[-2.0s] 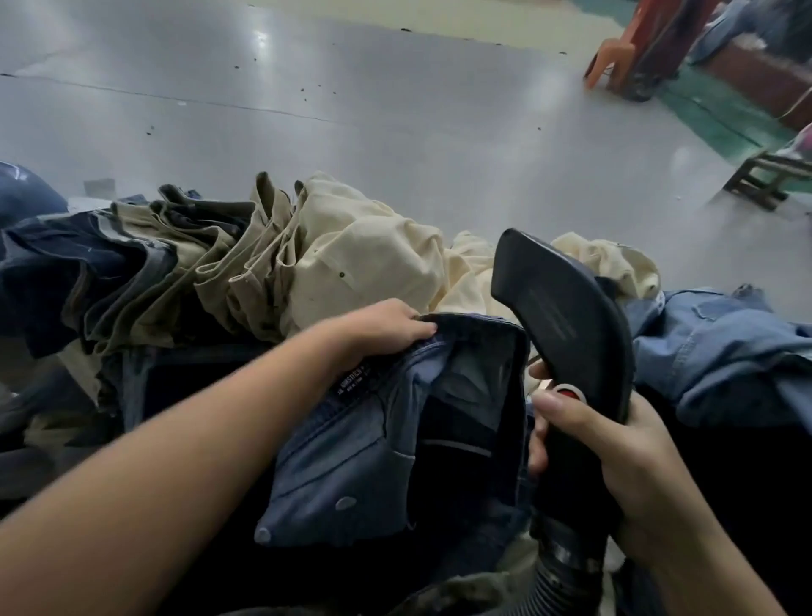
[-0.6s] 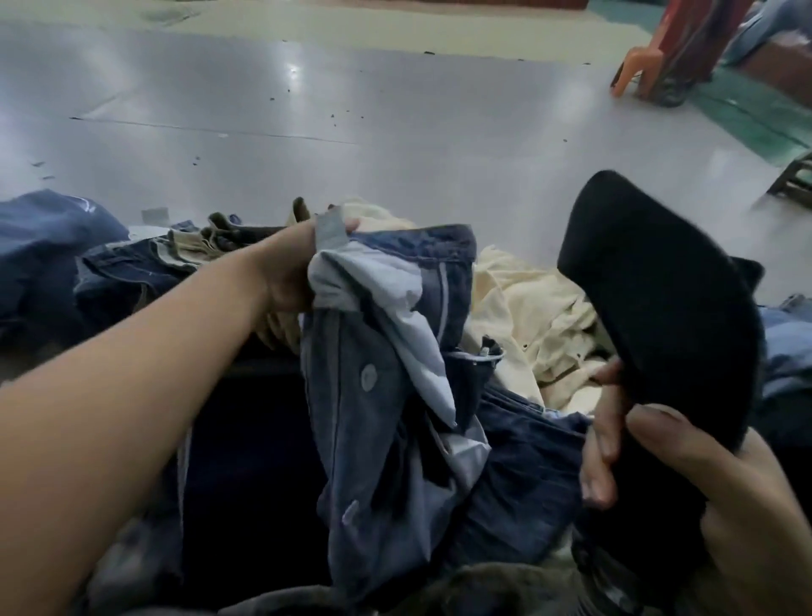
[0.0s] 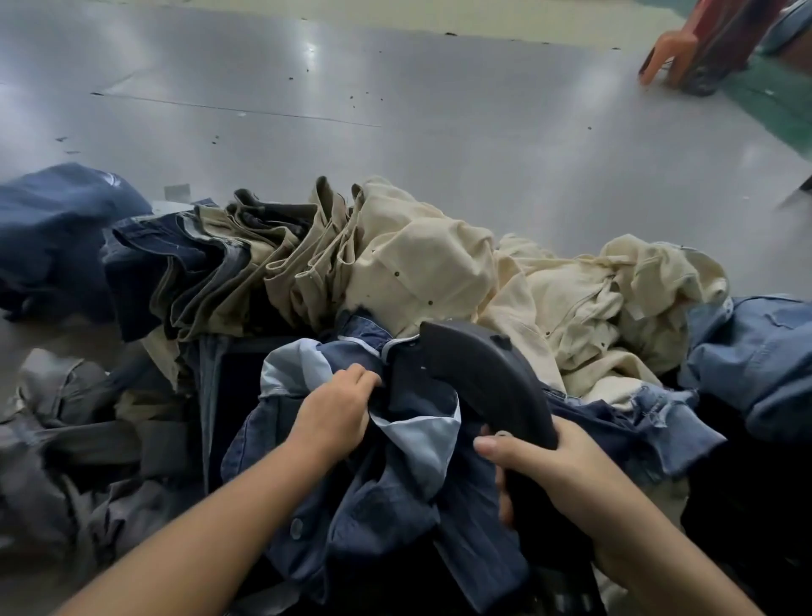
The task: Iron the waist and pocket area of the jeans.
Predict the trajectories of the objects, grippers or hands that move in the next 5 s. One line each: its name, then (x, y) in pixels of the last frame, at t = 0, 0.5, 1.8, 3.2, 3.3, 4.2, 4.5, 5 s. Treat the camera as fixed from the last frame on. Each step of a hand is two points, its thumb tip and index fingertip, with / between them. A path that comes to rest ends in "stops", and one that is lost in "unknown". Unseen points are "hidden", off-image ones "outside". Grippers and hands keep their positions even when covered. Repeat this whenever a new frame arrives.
black handheld steamer head with hose: (518, 413) (487, 423) (504, 399) (483, 421) (484, 408) (532, 375) (521, 391) (512, 412)
blue jeans with pale pocket lining: (355, 464) (362, 455) (368, 465) (311, 403) (326, 407) (394, 441) (391, 451) (388, 447)
left hand: (366, 406)/(375, 386) (345, 380)/(343, 365) (376, 421)/(358, 424) (380, 380)/(389, 338) (395, 401)/(406, 365) (392, 353)/(426, 386) (386, 399)/(410, 396) (398, 394)/(399, 358)
right hand: (469, 445)/(490, 456) (444, 450)/(468, 459) (461, 428)/(483, 443) (451, 477)/(466, 493) (444, 455)/(468, 488) (473, 404)/(503, 444) (491, 435)/(500, 449) (475, 504)/(494, 493)

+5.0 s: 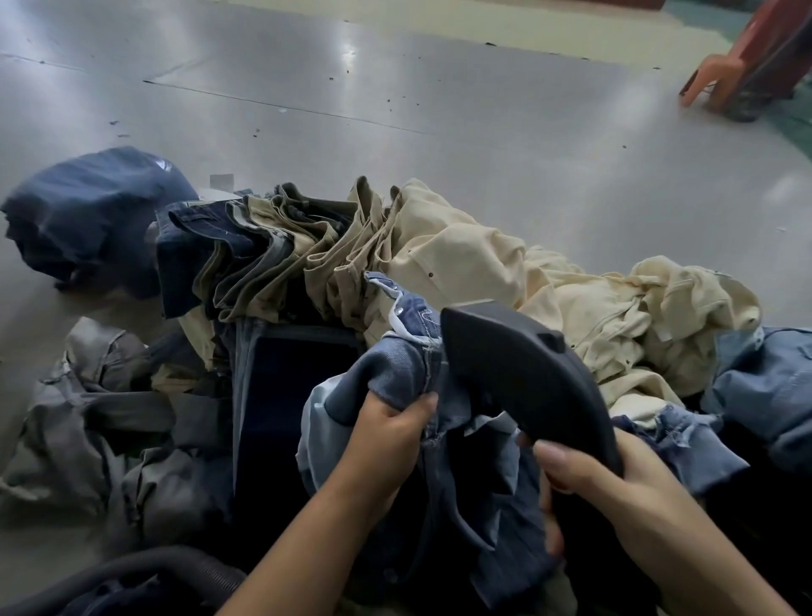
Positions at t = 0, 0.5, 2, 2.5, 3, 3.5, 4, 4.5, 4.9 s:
black handheld steamer head with hose: (558, 413) (583, 409) (568, 415) (566, 414) (569, 400) (560, 384) (518, 417) (523, 415) (525, 425)
blue jeans with pale pocket lining: (425, 438) (426, 428) (428, 435) (431, 435) (427, 437) (436, 439) (425, 455) (427, 463) (425, 464)
left hand: (438, 389)/(440, 356) (426, 394)/(435, 380) (410, 347)/(431, 346) (437, 364)/(453, 352) (411, 339)/(432, 340) (421, 351)/(471, 356) (389, 334)/(456, 339) stops
right hand: (528, 489)/(532, 487) (556, 468)/(560, 498) (542, 465)/(549, 496) (529, 450)/(534, 462) (553, 427)/(515, 444) (516, 398)/(541, 433) (471, 432)/(508, 468) (474, 432)/(511, 465) (484, 449)/(509, 485)

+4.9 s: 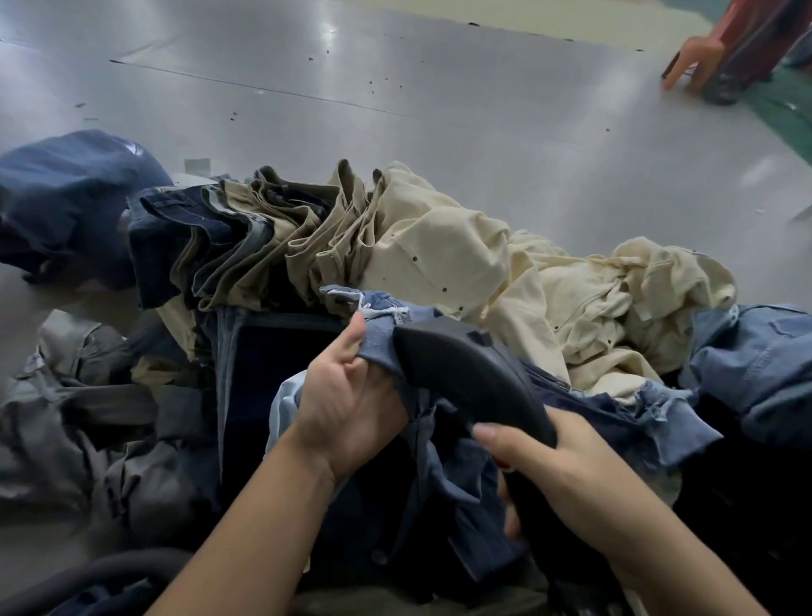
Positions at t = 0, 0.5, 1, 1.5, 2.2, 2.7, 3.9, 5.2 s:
black handheld steamer head with hose: (505, 401) (512, 417) (551, 375) (560, 377) (545, 399) (583, 353) (588, 340) (665, 451)
blue jeans with pale pocket lining: (409, 445) (406, 448) (383, 428) (377, 411) (376, 424) (409, 452) (447, 413) (406, 409)
left hand: (370, 315)/(442, 323) (364, 311)/(433, 316) (372, 327)/(401, 337) (374, 318)/(390, 315) (381, 339)/(399, 318) (439, 389)/(462, 374) (447, 352)/(496, 354) (469, 376)/(486, 346)
right hand: (465, 427)/(490, 460) (475, 449)/(506, 474) (508, 380)/(518, 417) (515, 393)/(517, 421) (503, 443)/(517, 465) (533, 376)/(543, 409) (555, 363)/(528, 375) outside/(570, 519)

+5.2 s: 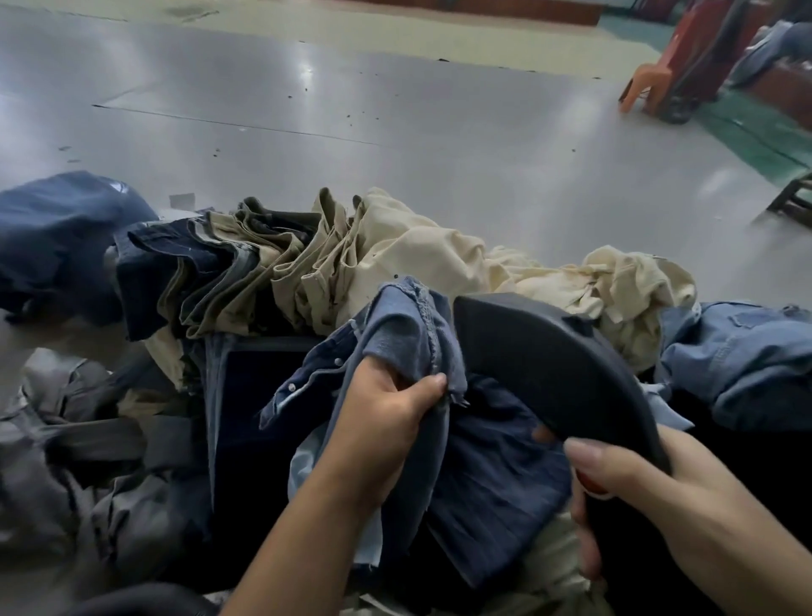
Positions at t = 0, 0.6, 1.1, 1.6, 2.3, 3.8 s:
black handheld steamer head with hose: (596, 406) (598, 409) (654, 355) (646, 368) (624, 398) (618, 403)
blue jeans with pale pocket lining: (387, 406) (416, 426) (403, 410) (410, 423) (396, 428) (409, 442)
left hand: (444, 373)/(456, 343) (455, 393)/(472, 348) (316, 332)/(385, 313) (419, 437)/(426, 436) (436, 373)/(464, 355) (444, 392)/(447, 414)
right hand: (615, 545)/(533, 484) (562, 463)/(542, 485) (616, 376)/(603, 406) (597, 388)/(577, 418) (597, 487)/(552, 450) (588, 461)/(581, 479)

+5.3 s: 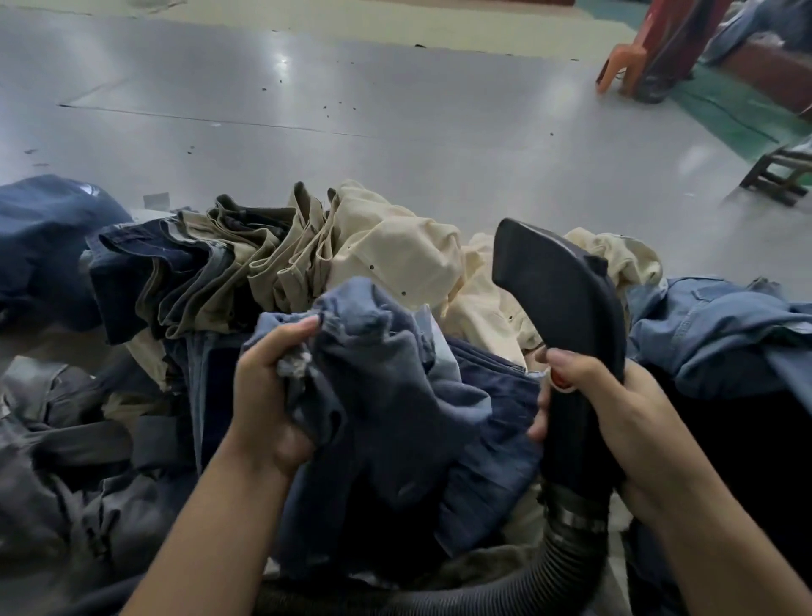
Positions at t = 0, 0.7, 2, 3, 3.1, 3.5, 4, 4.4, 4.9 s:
black handheld steamer head with hose: (579, 340) (577, 342) (525, 384) (529, 385) (528, 386) (526, 387) (526, 389) (508, 404) (497, 409)
blue jeans with pale pocket lining: (362, 419) (364, 355) (348, 397) (385, 418) (382, 420) (378, 423) (365, 428) (359, 429) (355, 437)
left hand: (327, 323)/(343, 328) (289, 269)/(373, 210) (331, 371)/(331, 349) (352, 365)/(351, 351) (343, 358)/(337, 351) (352, 413)/(351, 414) (283, 351)/(258, 350) (393, 452)/(353, 419) (361, 446)/(351, 435)
right hand: (515, 369)/(533, 397) (549, 394)/(524, 399) (489, 400)/(506, 423) (497, 405)/(514, 434) (497, 404)/(512, 429) (485, 406)/(510, 426) (494, 405)/(509, 429) (478, 418)/(494, 439) (468, 428)/(488, 447)

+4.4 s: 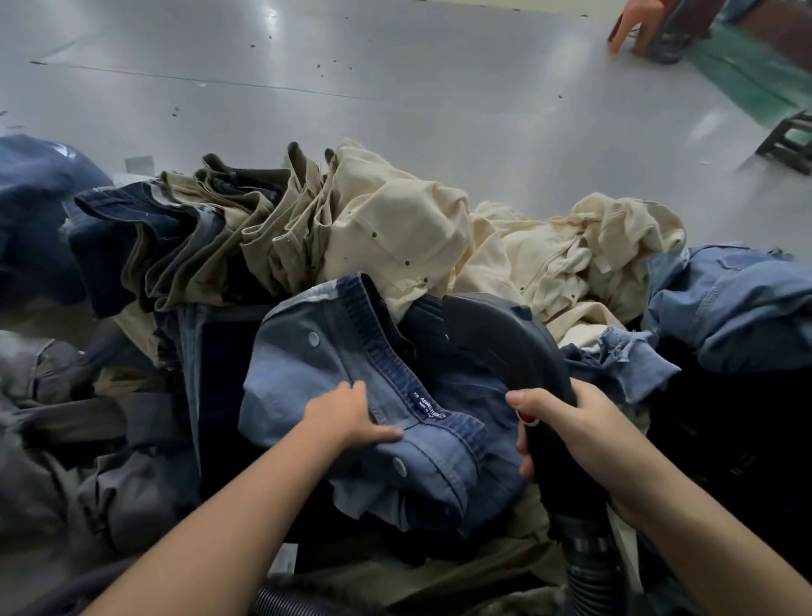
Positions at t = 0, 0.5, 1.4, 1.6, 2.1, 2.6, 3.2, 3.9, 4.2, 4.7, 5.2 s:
black handheld steamer head with hose: (535, 378) (523, 384) (536, 353) (620, 289) (515, 334) (538, 355) (563, 344) (545, 369) (523, 386) (519, 381) (532, 370)
blue jeans with pale pocket lining: (365, 404) (361, 413) (385, 400) (363, 241) (370, 417) (374, 435) (379, 446) (382, 441) (378, 444) (379, 453) (383, 456)
left hand: (403, 428)/(359, 394) (368, 422)/(358, 411) (353, 278)/(344, 292) (342, 82)/(332, 111) (444, 450)/(447, 443) (365, 368)/(314, 356) (421, 379)/(403, 378) (401, 372)/(417, 340) (401, 377)/(427, 345) (400, 389)/(427, 348) (409, 376)/(452, 342)
right hand: (502, 393)/(520, 416) (491, 404)/(512, 424) (506, 395)/(522, 412) (586, 367)/(567, 394) (486, 345)/(501, 367) (510, 365)/(520, 383) (528, 358)/(546, 382) (513, 396)/(532, 419) (487, 413)/(511, 424) (492, 411)/(511, 426) (491, 386)/(521, 416)

